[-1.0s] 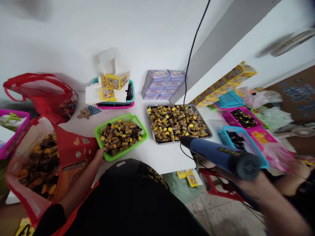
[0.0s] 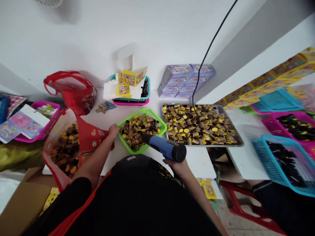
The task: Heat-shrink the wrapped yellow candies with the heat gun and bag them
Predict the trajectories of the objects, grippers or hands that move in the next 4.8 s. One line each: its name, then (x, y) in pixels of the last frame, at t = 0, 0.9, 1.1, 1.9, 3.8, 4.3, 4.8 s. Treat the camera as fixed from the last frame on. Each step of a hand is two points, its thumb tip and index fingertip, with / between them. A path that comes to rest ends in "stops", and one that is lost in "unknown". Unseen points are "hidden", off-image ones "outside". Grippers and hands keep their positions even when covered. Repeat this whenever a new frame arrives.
blue heat gun: (165, 147) (160, 140) (168, 139) (188, 133) (165, 125) (163, 107) (165, 125)
green plastic basket: (142, 130) (137, 127) (140, 129) (148, 133) (146, 145) (146, 136) (145, 135)
left hand: (143, 130)/(141, 131) (159, 150)/(162, 148) (156, 149)/(159, 148) (159, 130)/(155, 130) (157, 149)/(150, 147) (158, 128)/(149, 129) (158, 137)/(149, 136)
right hand: (187, 162)/(191, 157) (182, 153)/(185, 147) (187, 151)/(191, 144) (202, 145)/(210, 137) (189, 136)/(190, 133) (187, 120)/(188, 117) (194, 139)/(192, 136)

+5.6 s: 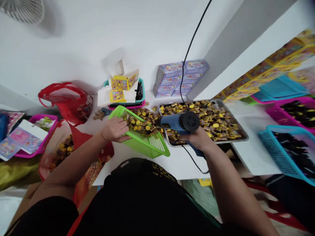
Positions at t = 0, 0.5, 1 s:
blue heat gun: (178, 123) (182, 120) (197, 122)
green plastic basket: (140, 133) (143, 128) (149, 127)
left hand: (155, 139)/(144, 134) (155, 119)/(142, 120) (163, 138)/(151, 135)
right hand: (203, 138)/(205, 134) (201, 134)/(204, 133) (213, 137)/(215, 135)

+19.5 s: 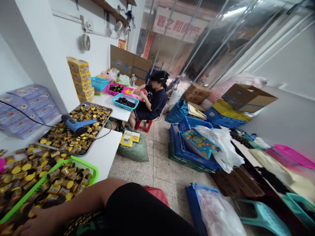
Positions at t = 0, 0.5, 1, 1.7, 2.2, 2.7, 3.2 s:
right hand: (69, 229)/outside (55, 234)/(50, 233) outside outside outside outside (73, 233)/(63, 222)

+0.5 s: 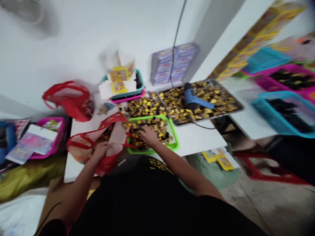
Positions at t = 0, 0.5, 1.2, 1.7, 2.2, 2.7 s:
red printed tote bag: (101, 144) (101, 145) (104, 144) (93, 145) (92, 144) hidden
left hand: (136, 144)/(132, 149) (141, 148)/(133, 153) (139, 140)/(136, 143) (129, 136)/(124, 139) (123, 136)/(120, 138) unknown
right hand: (162, 137)/(160, 134) (145, 132)/(142, 129) (152, 133)/(150, 131) (160, 150)/(159, 143) (158, 136)/(157, 136) (164, 145)/(164, 136)

